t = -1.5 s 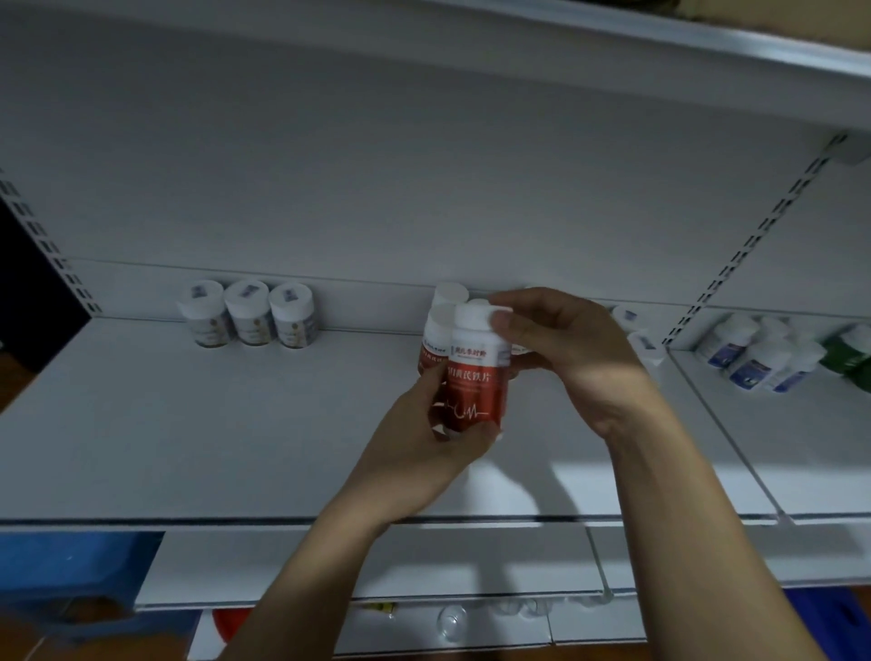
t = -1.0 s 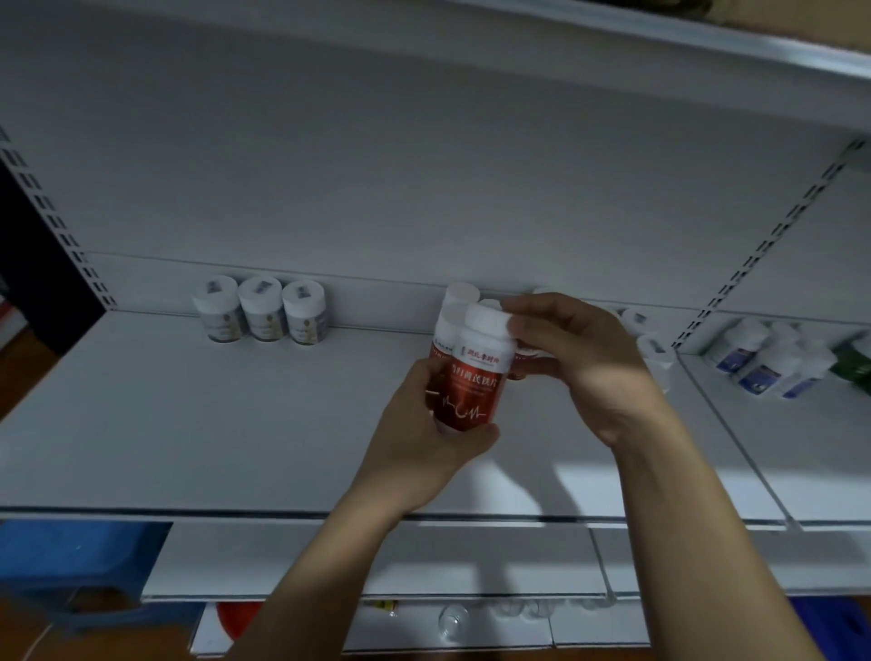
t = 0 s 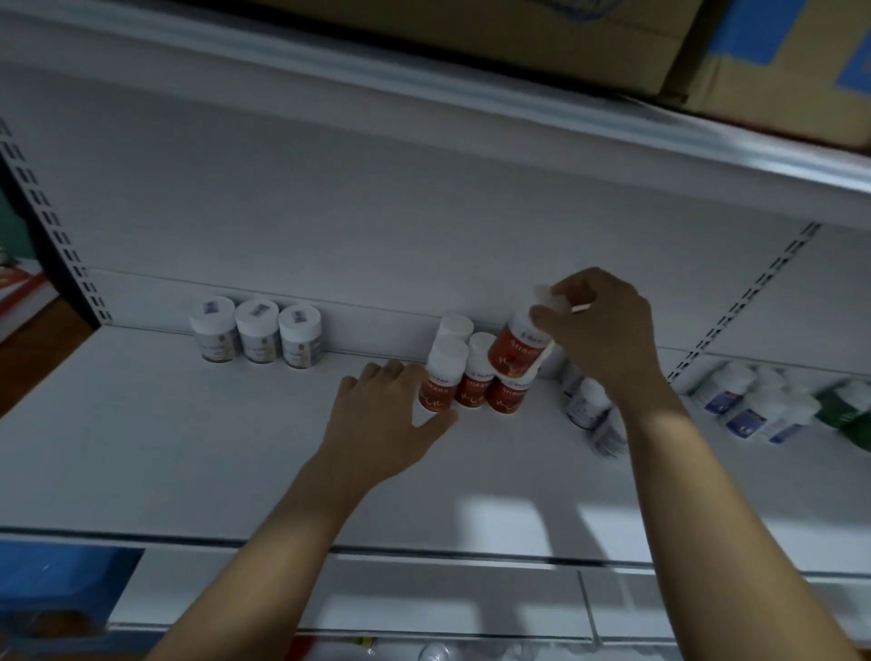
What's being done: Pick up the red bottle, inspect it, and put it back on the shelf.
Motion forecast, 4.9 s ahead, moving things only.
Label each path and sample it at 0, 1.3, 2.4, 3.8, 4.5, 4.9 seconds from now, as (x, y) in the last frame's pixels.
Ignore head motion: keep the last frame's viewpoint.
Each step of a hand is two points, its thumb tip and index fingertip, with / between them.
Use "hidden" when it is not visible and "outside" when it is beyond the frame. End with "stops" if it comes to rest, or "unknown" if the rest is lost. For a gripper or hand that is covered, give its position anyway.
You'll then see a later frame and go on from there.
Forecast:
red-labelled bottle with white cap: (525, 335) (495, 328) (505, 333) stops
red-labelled bottle with white cap: (455, 328) (455, 328) (444, 301) (560, 423) (598, 425) (625, 440)
left hand: (458, 406)/(425, 381) (447, 384)/(432, 359) (429, 359)/(409, 329) (581, 474)/(550, 396) (603, 484)/(576, 409) (611, 463)/(642, 414)
right hand: (535, 304)/(551, 292) (496, 329)/(506, 326) (453, 266)/(475, 267) (587, 391)/(587, 366) (650, 411)/(620, 361) (661, 404)/(640, 354)

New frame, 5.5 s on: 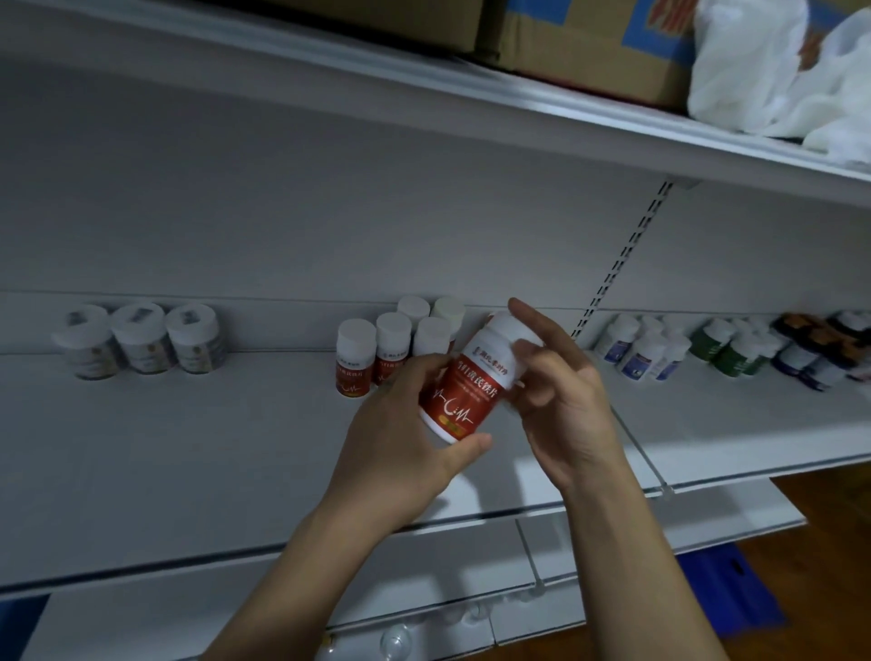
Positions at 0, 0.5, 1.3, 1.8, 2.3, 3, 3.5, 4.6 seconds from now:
red-labelled bottle with white cap: (479, 377) (469, 382) (457, 361) (462, 356) (482, 360) (466, 373) (437, 402) (441, 389)
left hand: (499, 439)/(464, 361) (473, 430)/(459, 356) (455, 403)/(437, 354) (412, 365)/(430, 369) (482, 401)/(453, 370) (483, 425)/(453, 376) (467, 469)/(432, 383) (471, 450)/(431, 376)
right hand: (507, 352)/(500, 312) (514, 345)/(494, 302) (511, 315)/(484, 295) (492, 335)/(476, 299) (519, 330)/(509, 315) (487, 324)/(482, 308) (436, 387)/(435, 329) (469, 350)/(453, 320)

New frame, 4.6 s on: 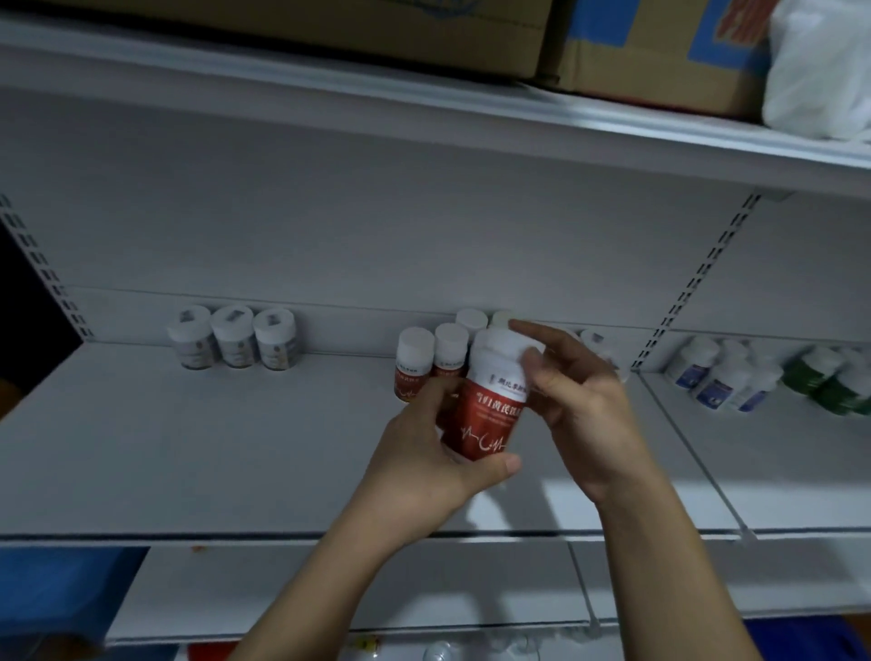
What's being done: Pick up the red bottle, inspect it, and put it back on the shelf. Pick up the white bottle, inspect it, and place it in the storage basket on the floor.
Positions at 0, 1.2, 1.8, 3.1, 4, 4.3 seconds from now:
red-labelled bottle with white cap: (493, 395) (412, 278) (415, 314) (433, 318) stops
white bottle with grey-printed label: (576, 396) (576, 396) (576, 396) (606, 396) outside outside
left hand: (519, 458)/(483, 382) (394, 387)/(364, 350) (385, 384)/(368, 354) (528, 411)/(515, 373) (753, 511)/(732, 441) outside/(856, 506)
right hand: (522, 358)/(508, 329) (413, 244)/(430, 238) (411, 314)/(421, 302) (580, 403)/(617, 386) (747, 470)/(738, 430) outside/(841, 457)

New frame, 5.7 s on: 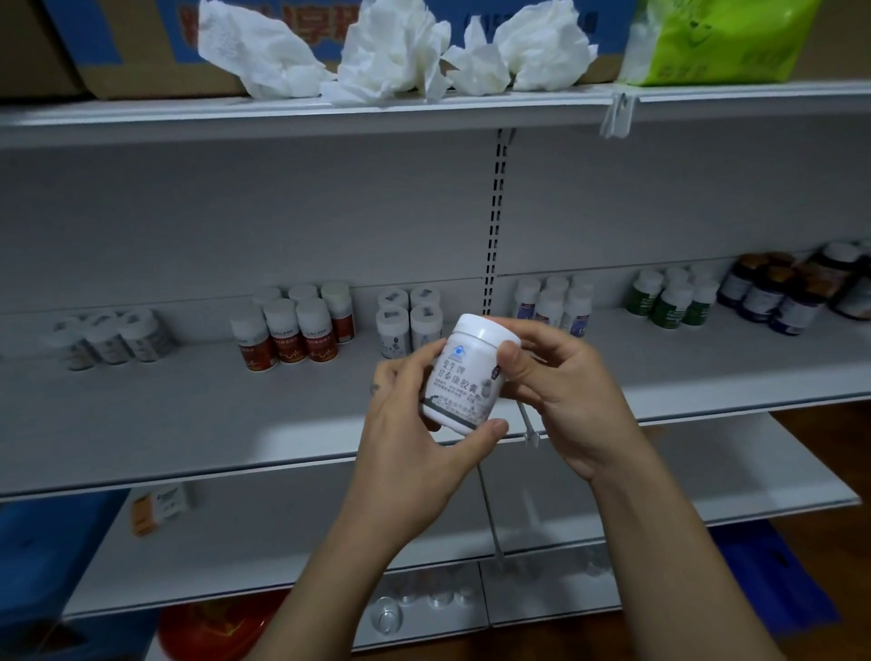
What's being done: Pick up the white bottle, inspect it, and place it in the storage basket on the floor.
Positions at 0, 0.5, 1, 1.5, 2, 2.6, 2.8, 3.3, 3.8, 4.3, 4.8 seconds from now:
white bottle with grey-printed label: (468, 375) (476, 402) (468, 423) (468, 424) (491, 413) (488, 403) (498, 409) (494, 413) (482, 428) (491, 401) (527, 387)
left hand: (507, 431)/(466, 342) (495, 440)/(468, 383) (497, 462)/(448, 398) (514, 484)/(459, 414) (494, 443)/(469, 404) (520, 450)/(475, 387) (525, 457)/(487, 397) (535, 456)/(483, 404) (519, 471)/(481, 399) (521, 438)/(489, 381) (534, 429)/(520, 370)
right hand: (497, 349)/(479, 326) (517, 382)/(482, 322) (512, 383)/(470, 354) (487, 401)/(471, 330) (519, 400)/(486, 333) (522, 374)/(496, 338) (509, 399)/(493, 340) (505, 393)/(493, 364) (497, 470)/(486, 390) (519, 387)/(501, 373) (525, 401)/(551, 369)

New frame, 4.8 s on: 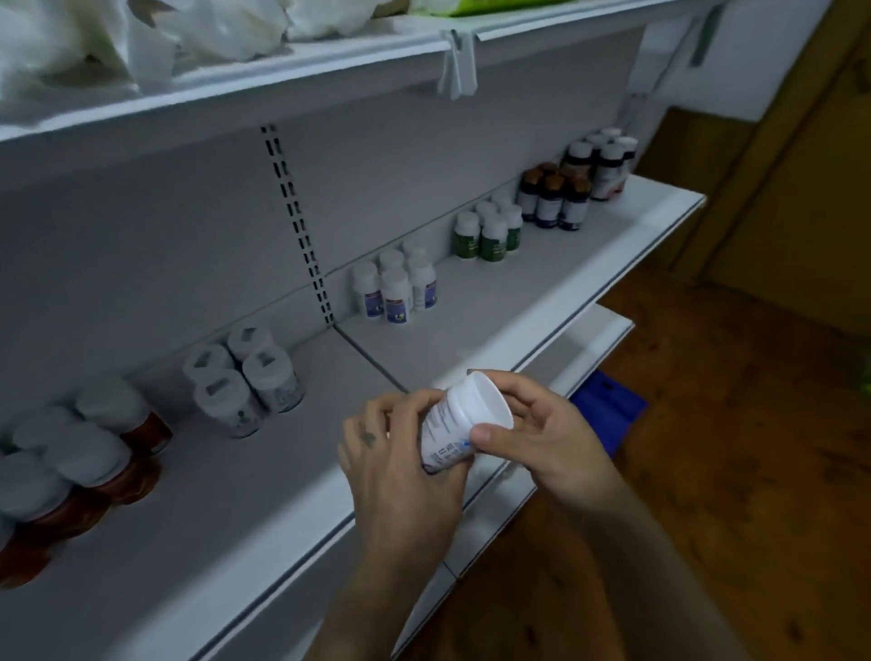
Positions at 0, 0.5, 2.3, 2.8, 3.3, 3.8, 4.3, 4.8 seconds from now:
white bottle with grey-printed label: (461, 423) (647, 452) outside outside outside outside outside outside
left hand: (476, 450)/(440, 402) (623, 504)/(603, 433) outside unknown
right hand: (468, 440)/(468, 382) (590, 483)/(634, 419) outside outside outside outside outside outside

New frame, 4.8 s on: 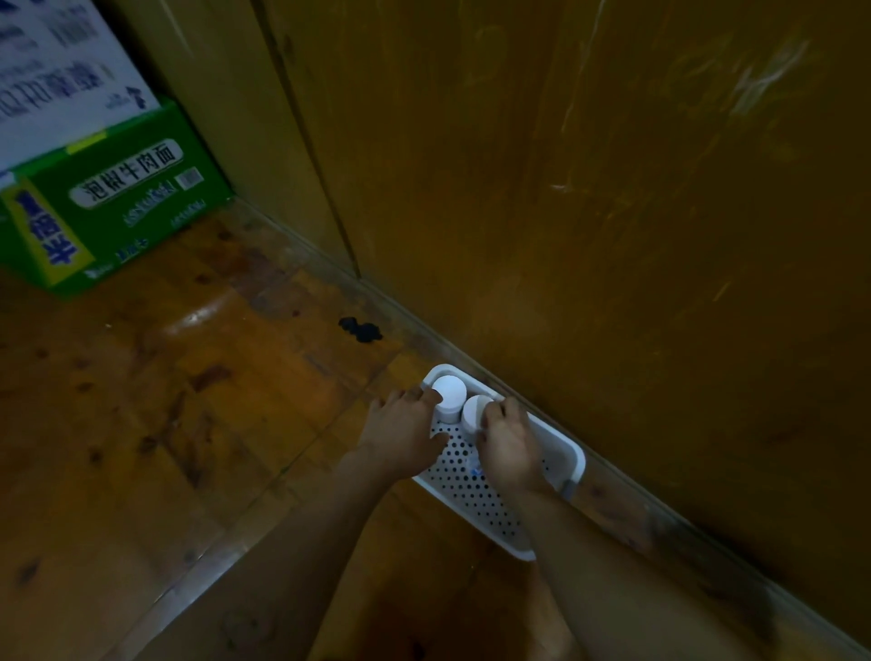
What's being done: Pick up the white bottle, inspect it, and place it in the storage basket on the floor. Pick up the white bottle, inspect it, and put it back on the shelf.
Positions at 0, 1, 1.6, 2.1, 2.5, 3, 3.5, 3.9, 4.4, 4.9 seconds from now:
left hand: (448, 430)/(437, 388) (448, 419)/(437, 382) outside unknown
right hand: (489, 433)/(488, 412) (468, 454)/(485, 418) outside unknown

